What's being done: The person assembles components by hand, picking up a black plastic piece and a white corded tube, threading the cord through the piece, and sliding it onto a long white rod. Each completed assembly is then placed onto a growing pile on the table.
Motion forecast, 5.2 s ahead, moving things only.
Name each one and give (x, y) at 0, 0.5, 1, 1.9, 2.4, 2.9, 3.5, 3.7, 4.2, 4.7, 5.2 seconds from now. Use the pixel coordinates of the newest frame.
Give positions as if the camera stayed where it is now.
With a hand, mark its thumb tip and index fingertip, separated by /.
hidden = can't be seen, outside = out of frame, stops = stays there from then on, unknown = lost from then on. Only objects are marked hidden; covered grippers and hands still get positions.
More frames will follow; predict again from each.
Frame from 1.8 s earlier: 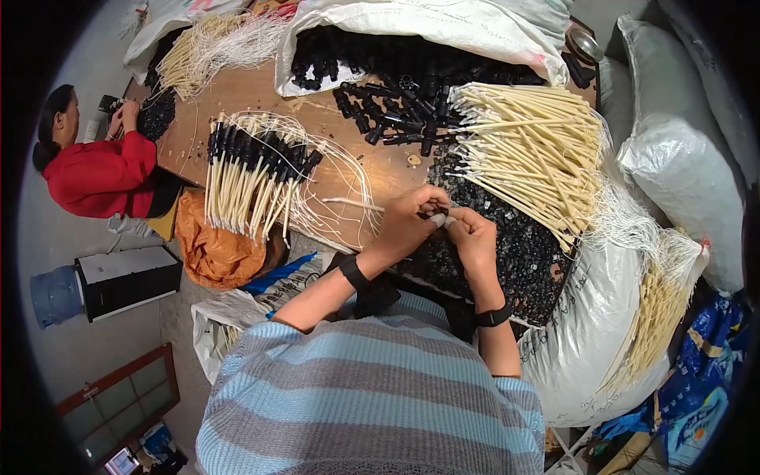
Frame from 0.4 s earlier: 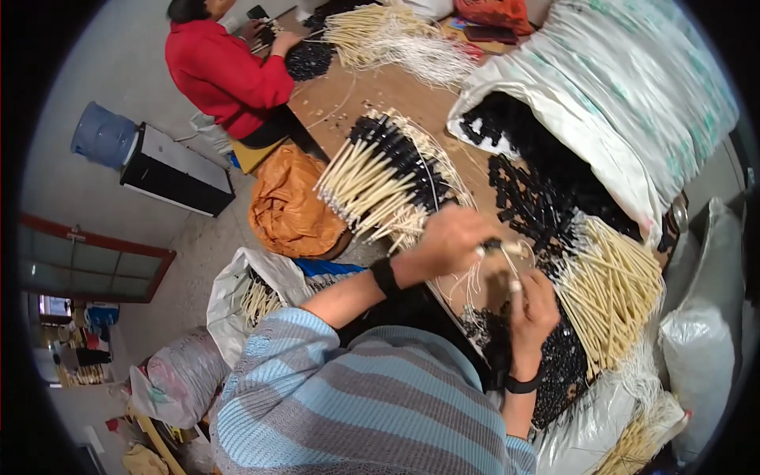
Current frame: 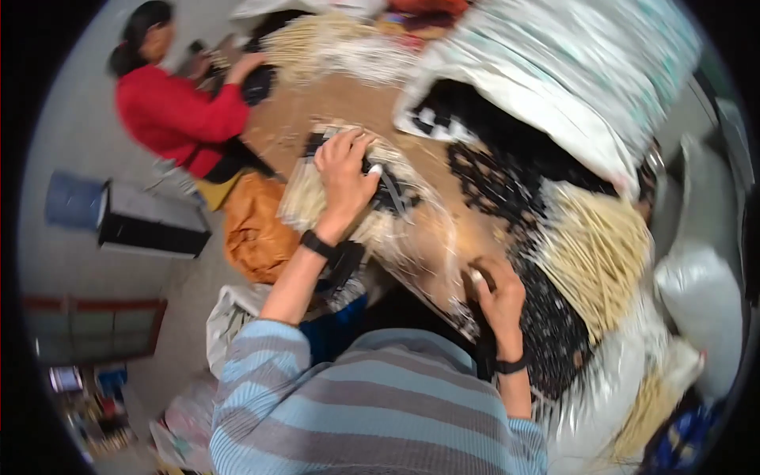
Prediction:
cream rod with white cord: hidden hidden (524, 266) (455, 256) (453, 266) (455, 268) (449, 274) (460, 276) (482, 295) (473, 288) (474, 273)
black plastic sleeve: hidden (485, 225) (474, 237) (469, 249) (469, 257) (477, 272) (481, 283) (483, 287) (502, 305) (492, 298) (498, 284)
left hand: (375, 169)/(376, 140) (481, 227)/(491, 214) (472, 249)/(486, 240) (475, 262)/(474, 260) (479, 273)/(477, 267) (469, 276)/(488, 266) (474, 293)/(497, 282) (480, 288)/(499, 280) (482, 262)/(501, 262) (470, 250)/(482, 246) (495, 292)/(507, 285)
right hand: (481, 276)/(480, 264) (572, 305)/(581, 299) (544, 302)/(547, 294) (517, 298)/(540, 278) (526, 311)/(528, 304) (505, 296)/(506, 288) (496, 300)/(496, 288) (496, 297)/(498, 285) (515, 307)/(514, 302) (506, 299)/(502, 298) (513, 289)/(514, 286)

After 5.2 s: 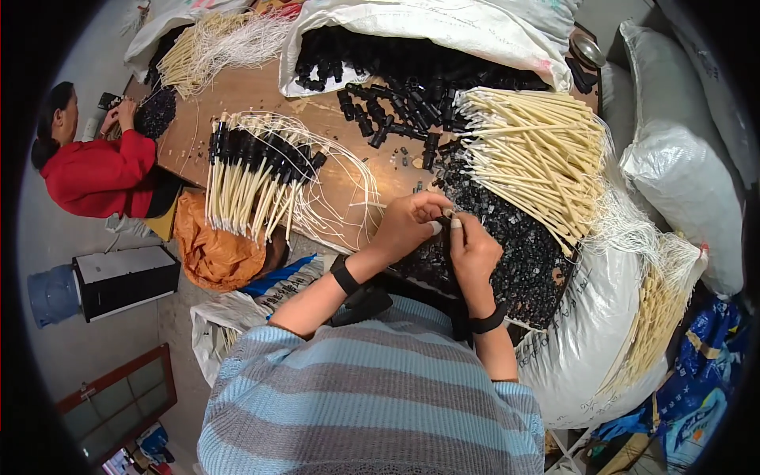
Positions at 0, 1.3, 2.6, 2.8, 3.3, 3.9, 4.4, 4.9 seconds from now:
cream rod with white cord: (410, 214) (384, 217) (307, 203) stops
black plastic sleeve: (442, 218) (408, 210) (326, 179) stops
cream rod with white cord: hidden hidden (498, 220) (501, 223) (500, 211) (460, 227) (461, 238) (378, 207)
black plastic sleeve: hidden hidden (399, 176) (398, 183) (386, 161) (418, 192) (438, 220) (401, 191)
left hand: (437, 228)/(448, 216) (397, 206)/(402, 195) (393, 181)/(406, 165) (393, 189)/(407, 170) (385, 181)/(402, 163) (405, 197)/(430, 172) (423, 215)/(440, 212) (412, 206)/(411, 196)
right hand: (456, 219)/(456, 216) (448, 219)/(456, 216) (487, 213)/(488, 204) (488, 219)/(492, 205) (502, 219)/(507, 216) (466, 233)/(463, 219) (454, 238)/(456, 221) (522, 235)/(523, 241)

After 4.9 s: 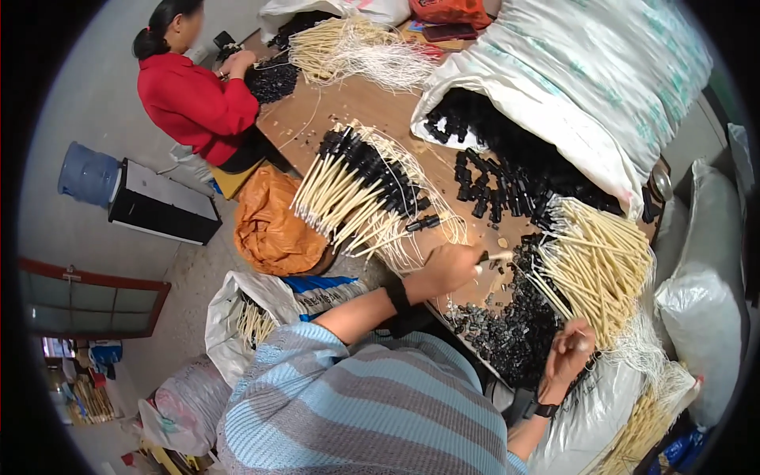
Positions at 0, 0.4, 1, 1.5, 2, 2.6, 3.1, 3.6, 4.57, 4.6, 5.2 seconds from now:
cream rod with white cord: (454, 264) (472, 275) (462, 277) (460, 288) (476, 304) (477, 298) (483, 297) (484, 274) (486, 264) (485, 268) (467, 267)
black plastic sleeve: (479, 258) (490, 273) (493, 293) (488, 305) (498, 314) (498, 309) (503, 306) (506, 291) (503, 292) (504, 294) (483, 273)
left hand: (482, 274)/(484, 265) (481, 282)/(495, 271) (478, 295)/(499, 288) (489, 303)/(497, 303) (484, 258)/(494, 249) (477, 251)/(488, 250) (497, 276)/(504, 270) (499, 294)/(511, 288) (499, 289)/(520, 285) (496, 290)/(519, 286) (473, 265)/(482, 257)
right hand: (564, 328)/(561, 333) (502, 303)/(506, 295) (501, 304)/(502, 294) (496, 311)/(495, 305) (509, 315)/(507, 315) (511, 307)/(508, 309) (516, 306)/(512, 306) (514, 298)/(515, 296) (510, 306)/(509, 298) (511, 307)/(511, 297) (515, 297)/(528, 285)

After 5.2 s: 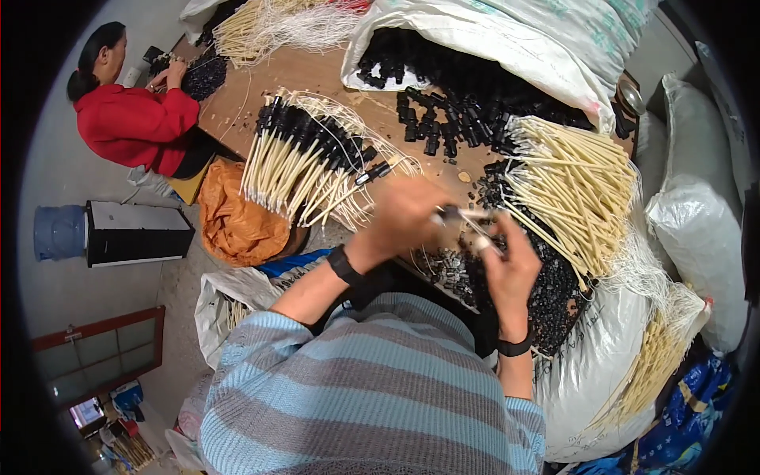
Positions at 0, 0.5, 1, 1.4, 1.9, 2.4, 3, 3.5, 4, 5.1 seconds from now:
cream rod with white cord: (540, 232) (539, 232) (517, 226) (491, 238) (503, 250) (479, 242) (449, 217) (446, 237) (458, 220) (423, 224)
black plastic sleeve: hidden hidden (449, 182) (451, 205) hidden hidden (459, 213) (475, 246) (466, 216) (459, 235)
left hand: (433, 208)/(441, 198) (427, 153)/(436, 138) (443, 189)/(456, 170) (437, 202)/(456, 199) (474, 241)/(495, 240) (468, 234)/(486, 231) (462, 228)/(466, 221) (464, 251)/(487, 235) (469, 225)/(471, 225) (444, 236)/(470, 225)
right hand: (488, 234)/(500, 219) (554, 248)/(557, 244) (522, 242)/(525, 231) (503, 252)/(501, 239) (515, 239)/(525, 221) (504, 243)/(511, 223) (462, 248)/(473, 245) (492, 235)/(502, 219) (468, 248)/(476, 235) (475, 245)/(474, 234)

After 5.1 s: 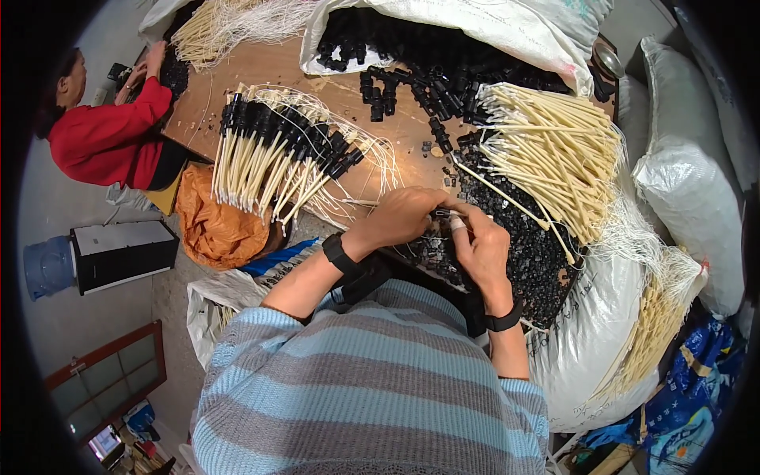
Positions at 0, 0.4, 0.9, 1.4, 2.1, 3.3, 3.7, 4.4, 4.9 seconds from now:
cream rod with white cord: (398, 205) (431, 210) (429, 207) (424, 214) (436, 196) (409, 183) (413, 197) (337, 168) hidden
black plastic sleeve: (437, 213) (438, 210) (445, 215) (451, 219) (462, 203) (449, 205) (452, 213) hidden hidden
left hand: (422, 216)/(447, 202) (438, 216)/(450, 204) (434, 212)/(442, 209) (416, 152)/(427, 146) (454, 185)/(471, 177) (439, 208)/(463, 191) (444, 215)/(460, 205) (380, 153)/(379, 127) (426, 142)/(435, 128)
right hand: (455, 222)/(453, 210) (456, 222)/(453, 207) (456, 219)/(454, 207) (464, 218)/(462, 211) (472, 206)/(468, 202) (468, 213)/(462, 200) (455, 217)/(460, 210) (426, 240)/(427, 217) (511, 212)/(514, 209)

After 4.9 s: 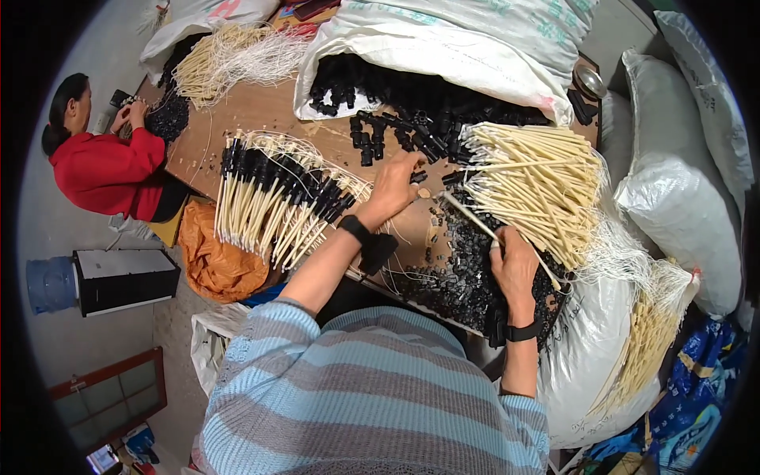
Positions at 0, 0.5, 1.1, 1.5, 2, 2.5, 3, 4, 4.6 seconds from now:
cream rod with white cord: (484, 229) (456, 243) (401, 225) (396, 234) (394, 246) (395, 244) (420, 247) (407, 242) (395, 235)
black plastic sleeve: (417, 178) (419, 220) (416, 213) (426, 233) (431, 249) (431, 253) (447, 251) (437, 239) (436, 242)
left hand: (414, 181)/(422, 167) (407, 213)/(429, 212) (420, 226)/(426, 215) (413, 238)/(430, 222) (417, 253)/(441, 234) (423, 251)/(434, 244) (409, 196)/(421, 181) (437, 239)/(441, 231) (431, 248)/(445, 235)
right hand: (497, 244)/(500, 241) (472, 256)/(471, 235) (455, 264)/(457, 255) (451, 250)/(450, 242) (444, 253)/(445, 242) (444, 253)/(442, 241) (460, 248)/(457, 244) (449, 243)/(448, 244) (460, 258)/(453, 241)

